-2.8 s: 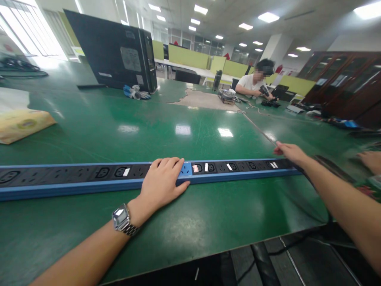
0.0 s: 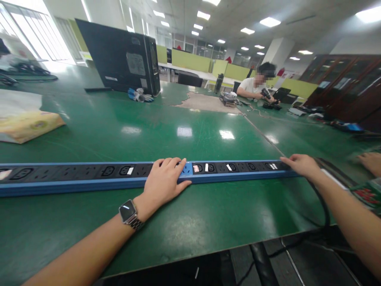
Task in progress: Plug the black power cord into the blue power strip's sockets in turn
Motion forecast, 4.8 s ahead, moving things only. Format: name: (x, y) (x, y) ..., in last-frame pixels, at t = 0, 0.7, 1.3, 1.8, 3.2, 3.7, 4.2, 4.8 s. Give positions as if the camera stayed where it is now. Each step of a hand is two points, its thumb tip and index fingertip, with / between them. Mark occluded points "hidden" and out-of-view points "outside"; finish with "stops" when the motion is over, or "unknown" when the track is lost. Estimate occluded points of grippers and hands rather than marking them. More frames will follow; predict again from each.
black power cord with plug: (304, 172) (302, 172) (278, 172) (268, 166) (266, 165) (267, 166) (266, 167) (241, 159)
right hand: (281, 159)/(288, 166) (276, 152)/(282, 160) (256, 158)/(265, 164) (257, 135)/(260, 145) (245, 151)/(252, 161) (252, 148)/(256, 156) (258, 165)/(259, 165) (226, 150)/(231, 152)

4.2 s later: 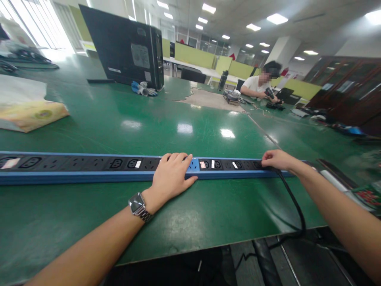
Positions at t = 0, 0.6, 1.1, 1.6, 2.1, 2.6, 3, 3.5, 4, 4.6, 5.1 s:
black power cord with plug: (271, 166) (248, 157) (238, 165) (236, 165) (235, 165) (231, 166) (231, 166) (228, 166) (232, 164) (231, 166) (234, 164)
right hand: (263, 163)/(264, 163) (234, 147)/(238, 149) (224, 151)/(230, 157) (227, 150)/(230, 155) (228, 152)/(232, 154) (212, 147)/(218, 159) (214, 149)/(221, 157) (217, 149)/(220, 158) (236, 152)/(230, 153) (222, 167)/(224, 159) (226, 160)/(226, 159)

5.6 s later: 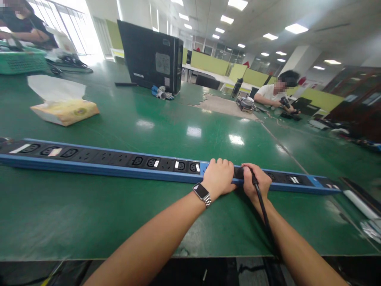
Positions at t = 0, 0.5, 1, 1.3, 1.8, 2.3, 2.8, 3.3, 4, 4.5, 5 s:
black power cord with plug: (253, 176) (243, 171) (211, 161) (209, 166) (208, 171) (207, 171) (206, 172) (209, 170) (214, 169) (211, 171) (209, 172)
left hand: (237, 185)/(229, 171) (214, 184)/(204, 161) (203, 180)/(193, 163) (202, 179)/(193, 164) (200, 182)/(194, 163) (198, 178)/(193, 163) (195, 179)/(194, 164) (200, 181)/(193, 164) (200, 182)/(193, 163) (200, 179)/(197, 160) (219, 182)/(217, 193)
right hand: (247, 170)/(242, 167) (244, 163)/(238, 167) (209, 155)/(206, 163) (205, 160)/(203, 165) (203, 168)/(202, 164) (196, 174)/(203, 165) (196, 174)/(204, 166) (200, 173)/(204, 162) (206, 169)/(208, 162) (204, 173)/(206, 163) (213, 183)/(208, 160)

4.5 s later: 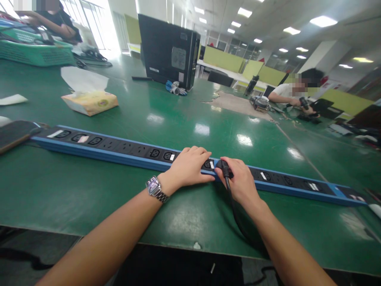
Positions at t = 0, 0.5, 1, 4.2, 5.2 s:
black power cord with plug: (225, 168) (223, 169) (240, 159) (194, 157) (213, 154)
left hand: (214, 176)/(211, 157) (235, 180)/(231, 191) (244, 167)/(247, 191) (191, 209)/(199, 194) (217, 151)/(215, 150)
right hand: (217, 170)/(219, 160) (225, 180)/(222, 157) (254, 168)/(253, 167) stops

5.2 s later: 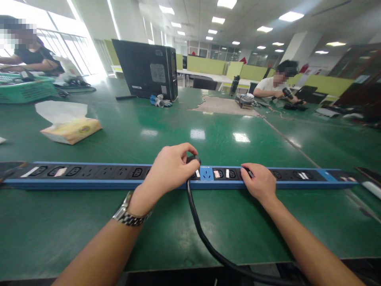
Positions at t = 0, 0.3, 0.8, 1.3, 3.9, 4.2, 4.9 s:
black power cord with plug: (192, 164) (207, 171) (213, 174) (213, 179) (272, 161) (274, 123) (290, 167)
left hand: (196, 160)/(196, 159) (213, 171)/(211, 169) (217, 174)/(214, 173) (218, 181)/(215, 177) unknown

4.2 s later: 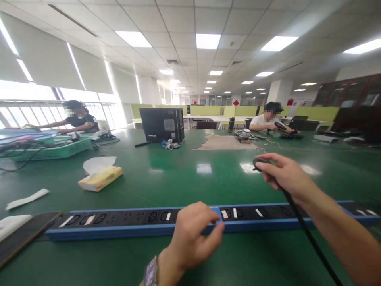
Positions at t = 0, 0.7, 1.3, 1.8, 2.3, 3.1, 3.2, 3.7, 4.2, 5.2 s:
black power cord with plug: (261, 165) (298, 201) (297, 199) (284, 198) (312, 175) (314, 194) (315, 194) (314, 195) (315, 197) (310, 195)
long blue power strip: (201, 219) (203, 215) (194, 200) stops
right hand: (254, 166)/(255, 162) (282, 192)/(291, 199) (283, 191)/(292, 201) (268, 191)/(278, 194) (292, 173)/(304, 176) (305, 187)/(315, 194) (306, 187)/(316, 195) (304, 187)/(316, 193) (304, 187)/(316, 192) (299, 188)/(310, 192)

